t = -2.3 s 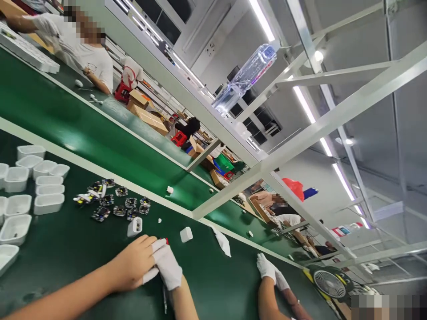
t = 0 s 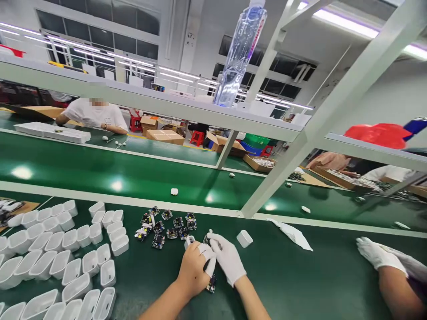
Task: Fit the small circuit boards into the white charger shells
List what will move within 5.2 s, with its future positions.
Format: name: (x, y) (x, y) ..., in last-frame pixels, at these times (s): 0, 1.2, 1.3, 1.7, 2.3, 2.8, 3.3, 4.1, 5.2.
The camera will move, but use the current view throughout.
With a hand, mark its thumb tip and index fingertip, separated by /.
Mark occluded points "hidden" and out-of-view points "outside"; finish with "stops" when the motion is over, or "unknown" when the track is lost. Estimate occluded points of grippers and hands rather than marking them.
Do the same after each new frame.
white charger shell: (245, 238) (245, 238) (245, 239) (239, 232) (252, 220) stops
left hand: (212, 257)/(219, 258) (194, 251)/(201, 243) stops
right hand: (211, 239)/(207, 234) (249, 236)/(252, 225) (245, 240)/(248, 230) (236, 236)/(239, 231) (252, 221)/(254, 223) (249, 221)/(254, 219) (250, 219)/(254, 220) (247, 221)/(255, 221) (224, 206)/(232, 200)

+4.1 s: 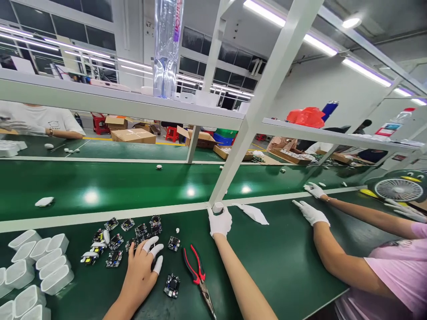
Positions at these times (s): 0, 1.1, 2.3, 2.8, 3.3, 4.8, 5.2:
circuit board with white plug cap: hidden hidden hidden (202, 218) (168, 300) (152, 312) outside
left hand: (155, 255)/(162, 246) (155, 257)/(162, 247) (160, 253)/(162, 241) (110, 271)/(107, 260) (64, 319)/(67, 317) outside/(139, 310) outside/(143, 302)
right hand: (213, 210)/(220, 208) (192, 200)/(199, 192) unknown

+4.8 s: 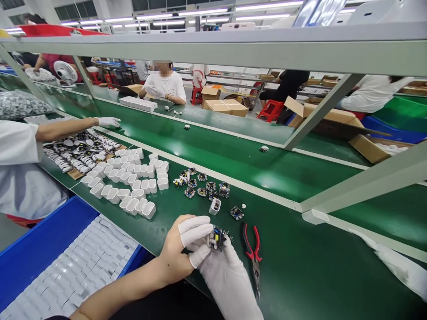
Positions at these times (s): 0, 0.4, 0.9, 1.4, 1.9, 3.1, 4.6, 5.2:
circuit board with white plug cap: (217, 238) (212, 241) (209, 242) (206, 242) (204, 243) (217, 251) (205, 224) (200, 231)
white charger shell: hidden hidden hidden hidden (200, 247) (193, 231) stops
left hand: (207, 248)/(212, 227) (214, 253)/(213, 226) (219, 252)/(215, 227) (220, 257)/(221, 234) (216, 261)/(217, 225) (190, 244)/(196, 218) (193, 241)/(200, 218) (194, 245)/(194, 212)
right hand: (201, 236)/(194, 228) (214, 233)/(205, 220) unknown

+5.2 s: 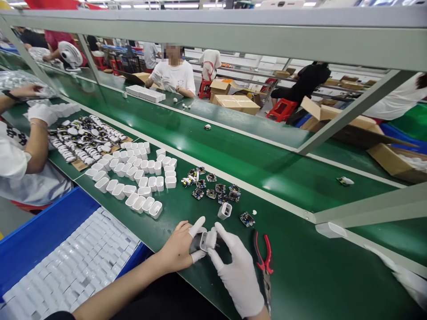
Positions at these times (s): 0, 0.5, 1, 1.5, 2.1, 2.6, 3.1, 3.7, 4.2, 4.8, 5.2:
circuit board with white plug cap: (211, 239) (206, 240) (206, 240) (209, 242) (206, 241) (210, 248) (211, 254) hidden hidden (210, 247) (218, 265)
white charger shell: (204, 241) (203, 241) (203, 241) (204, 242) (203, 241) (206, 251) (206, 253) (206, 248) (207, 249) (209, 249) (215, 267)
left hand: (203, 251)/(205, 217) (200, 249)/(204, 216) (199, 249)/(204, 216) (203, 251)/(205, 218) (199, 250)/(202, 217) (205, 255)/(207, 226) (205, 261)/(206, 226) (204, 252)/(210, 228) (208, 255)/(213, 232) (211, 259)/(208, 233) (211, 277)/(221, 256)
right hand: (213, 245)/(217, 224) (208, 247)/(207, 228) (207, 246)/(205, 227) (211, 247)/(212, 229) (208, 247)/(205, 227) (204, 249)/(203, 231) (212, 245)/(199, 236) (208, 242)/(202, 230) (213, 240)/(202, 234) (220, 251)/(210, 228) (205, 265)/(203, 235)

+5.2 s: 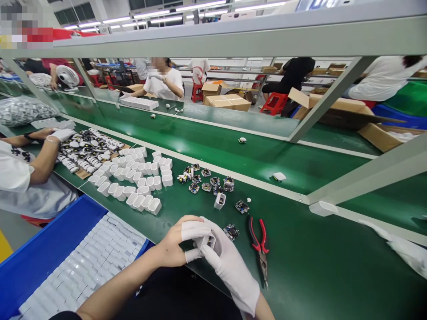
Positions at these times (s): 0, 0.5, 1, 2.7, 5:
circuit board with white plug cap: (209, 242) (202, 255) (200, 251) hidden hidden
white charger shell: (207, 244) (200, 254) (198, 249) (222, 261) (239, 160)
left hand: (205, 253)/(211, 233) (199, 262)/(212, 239) (196, 261)/(212, 240) unknown
right hand: (197, 241)/(197, 219) (197, 247)/(192, 247) (196, 248)/(195, 249) (220, 265)/(224, 245) unknown

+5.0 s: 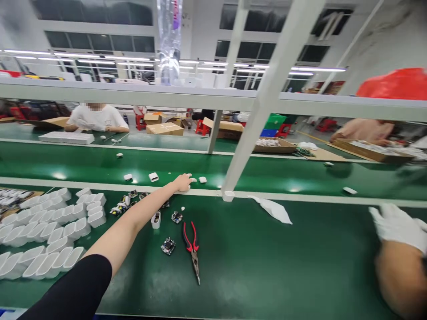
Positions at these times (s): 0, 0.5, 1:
circuit board with white plug cap: (203, 180) (196, 181) (172, 189)
left hand: (192, 186)/(193, 181) (198, 189)/(198, 184) (170, 199)/(178, 186)

